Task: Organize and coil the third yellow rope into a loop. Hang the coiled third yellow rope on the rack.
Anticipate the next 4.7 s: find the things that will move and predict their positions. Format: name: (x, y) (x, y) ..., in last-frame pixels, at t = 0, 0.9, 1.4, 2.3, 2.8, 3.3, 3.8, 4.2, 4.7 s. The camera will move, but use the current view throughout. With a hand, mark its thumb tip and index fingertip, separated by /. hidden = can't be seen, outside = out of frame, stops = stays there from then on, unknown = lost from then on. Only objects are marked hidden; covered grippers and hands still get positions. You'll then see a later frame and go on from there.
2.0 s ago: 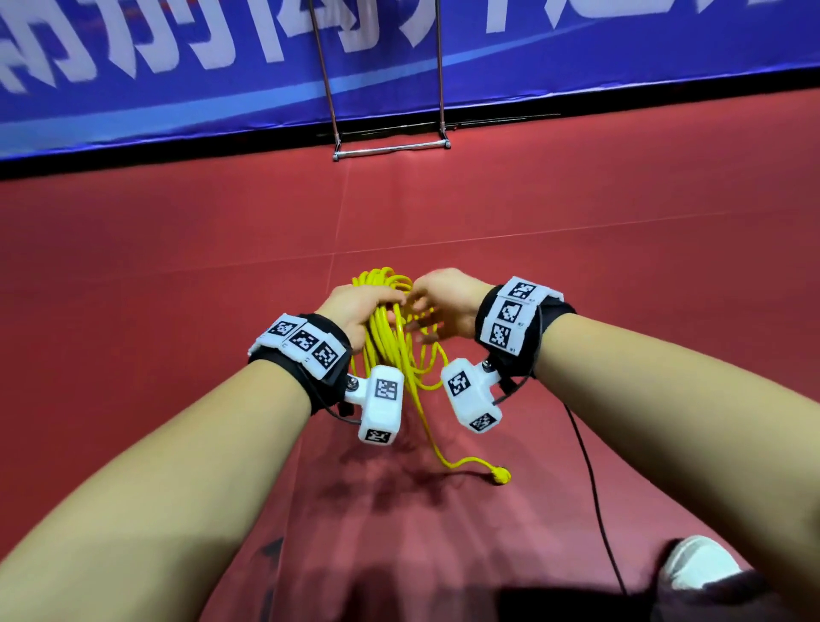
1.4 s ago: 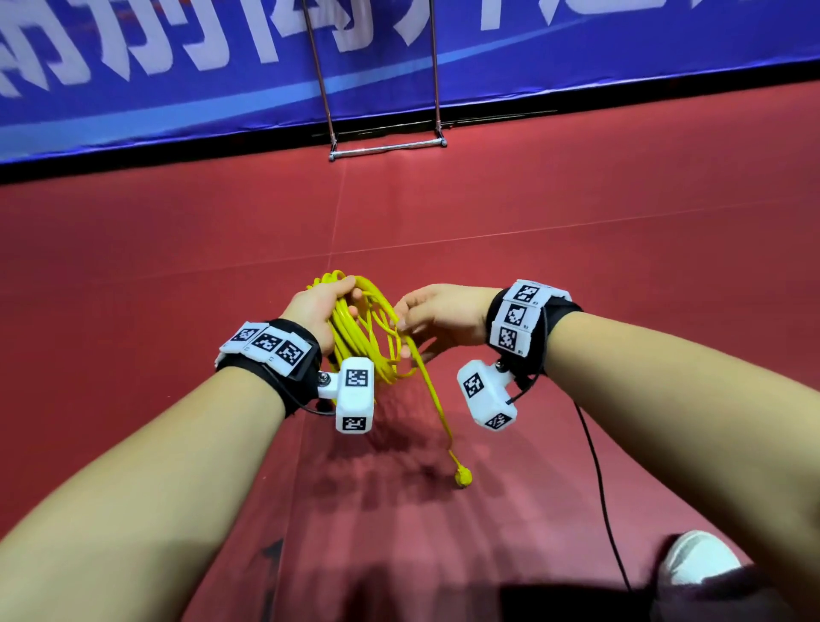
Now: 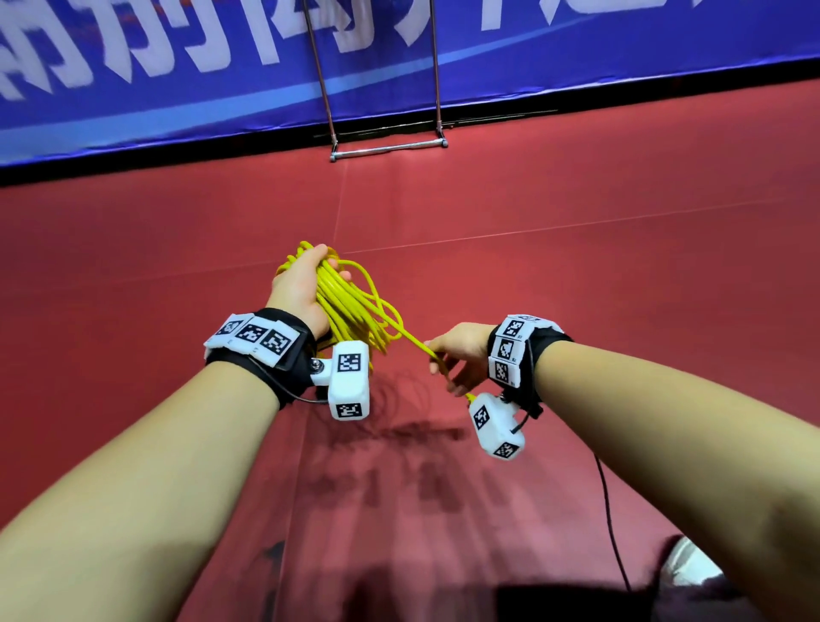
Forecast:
coiled yellow cord: (346, 303) (388, 315) (380, 329) (406, 341) (392, 360) (403, 365) (409, 295) (397, 278) outside
left hand: (329, 249)/(330, 260) (374, 264)/(361, 264) (367, 280)/(355, 280) (411, 284)/(398, 285) (391, 325)/(387, 318) (400, 322)/(396, 316) (400, 277)/(374, 251) (370, 261)/(364, 256) outside
right hand: (420, 350)/(430, 373) (492, 314)/(481, 301) (478, 294)/(468, 286) (421, 346)/(407, 346) (405, 322)/(404, 277) (408, 311)/(412, 300) (431, 251)/(437, 249) (415, 244)/(420, 243) outside

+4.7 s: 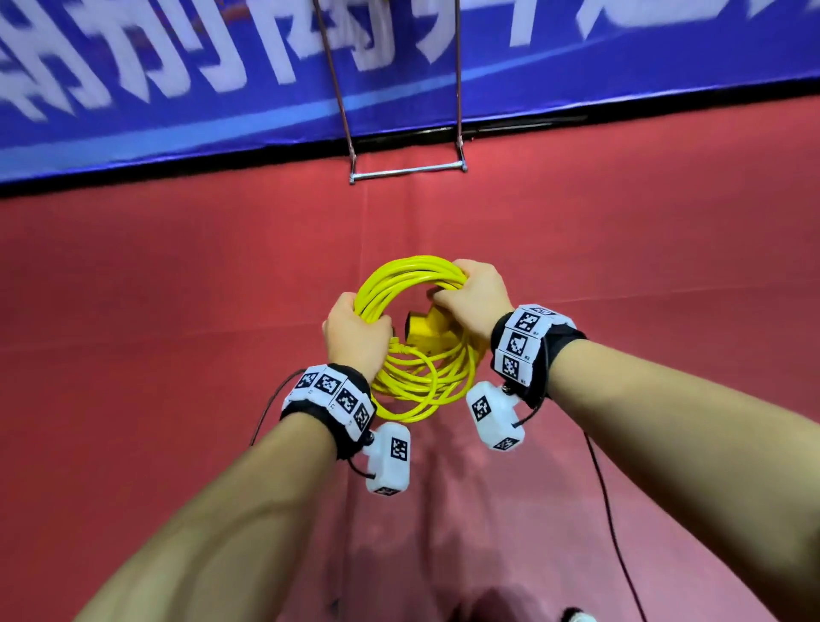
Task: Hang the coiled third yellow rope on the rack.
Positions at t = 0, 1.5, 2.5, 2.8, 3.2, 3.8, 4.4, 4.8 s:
coiled yellow cord: (416, 337) outside outside outside outside outside stops
left hand: (380, 318)/(376, 317) outside outside outside outside outside outside outside
right hand: (434, 295)/(442, 293) outside outside outside outside outside outside outside

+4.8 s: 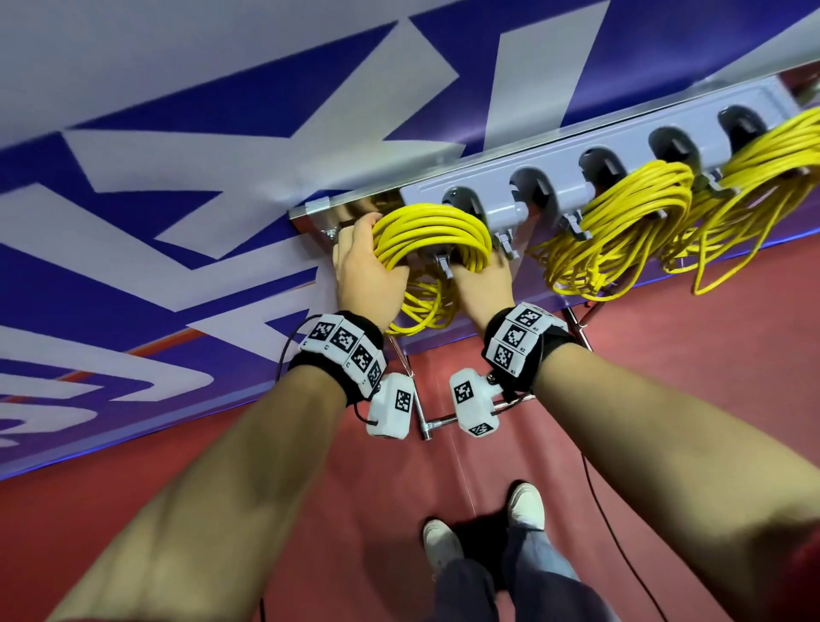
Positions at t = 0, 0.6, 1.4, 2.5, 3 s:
coiled yellow cord: (432, 260) (435, 264) (451, 276) (445, 294) (444, 296)
left hand: (399, 270)/(382, 220) (445, 241)/(416, 191) (432, 258)/(410, 196) (436, 259)/(412, 229) (438, 261)/(415, 236)
right hand: (452, 264)/(453, 278) (448, 264)/(453, 267) (492, 266)/(519, 216) (454, 267)/(446, 227) (446, 243)/(442, 224)

